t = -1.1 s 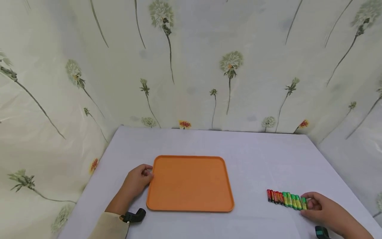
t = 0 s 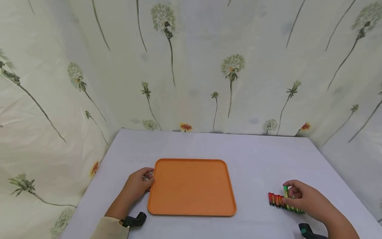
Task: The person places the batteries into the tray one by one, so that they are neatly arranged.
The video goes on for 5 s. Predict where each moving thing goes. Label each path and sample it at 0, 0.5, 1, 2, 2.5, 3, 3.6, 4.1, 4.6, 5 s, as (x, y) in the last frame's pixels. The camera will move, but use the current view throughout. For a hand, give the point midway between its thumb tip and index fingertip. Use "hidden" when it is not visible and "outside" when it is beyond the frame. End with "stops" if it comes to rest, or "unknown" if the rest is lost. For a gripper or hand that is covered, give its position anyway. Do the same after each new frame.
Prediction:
green and yellow battery: (286, 192) (262, 182) (238, 179) (200, 178) (187, 180) (176, 181) (168, 181) (162, 181) (156, 183) (155, 184)
right hand: (285, 190) (263, 182) (241, 178) (205, 178) (192, 181) (182, 182) (174, 183) (168, 183) (163, 183) (163, 184)

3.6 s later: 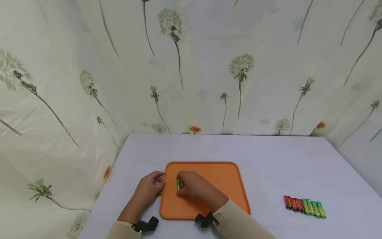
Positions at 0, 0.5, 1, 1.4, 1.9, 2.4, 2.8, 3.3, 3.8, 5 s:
green and yellow battery: (178, 185) (172, 185) (167, 186) stops
right hand: (184, 186) (178, 186) (174, 187) (173, 187) (183, 184) (228, 172) (274, 176) (312, 199) (317, 202) (317, 207)

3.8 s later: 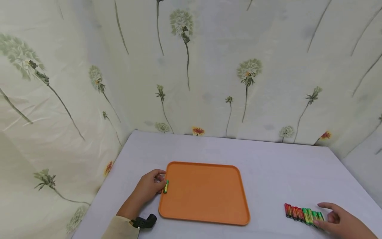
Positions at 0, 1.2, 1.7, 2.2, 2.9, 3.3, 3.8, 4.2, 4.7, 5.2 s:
green and yellow battery: (321, 218) (321, 218) hidden hidden (321, 215) (316, 202) (294, 190) (280, 185) (269, 180) (258, 178)

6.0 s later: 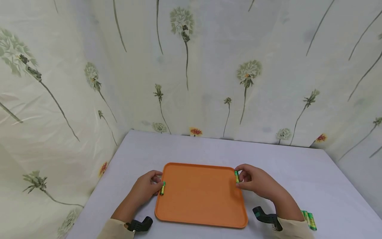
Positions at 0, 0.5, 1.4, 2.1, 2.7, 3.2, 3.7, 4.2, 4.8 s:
green and yellow battery: (236, 177) (223, 179) (196, 182) (181, 184) (173, 185) (169, 186) stops
right hand: (240, 176) (227, 178) (202, 182) (187, 185) (180, 186) (176, 188) (172, 188) stops

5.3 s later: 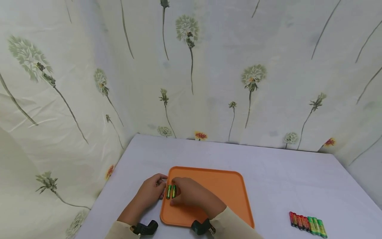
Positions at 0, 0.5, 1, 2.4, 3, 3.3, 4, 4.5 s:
right hand: (179, 192) (187, 188) (199, 186) (283, 192) (318, 214) (321, 220) (321, 225) (321, 226)

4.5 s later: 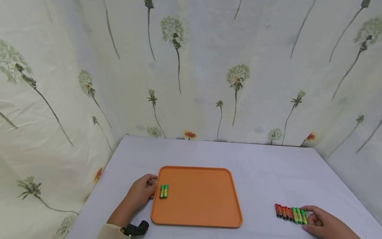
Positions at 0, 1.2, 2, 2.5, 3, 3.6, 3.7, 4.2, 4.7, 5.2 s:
green and yellow battery: (304, 217) (305, 206) (279, 193) (259, 185) (239, 185) (220, 185) (215, 184) (199, 182) (184, 186) (176, 189)
right hand: (303, 215) (303, 203) (279, 189) (261, 185) (241, 185) (224, 185) (220, 183) (204, 182) (190, 186) (181, 188)

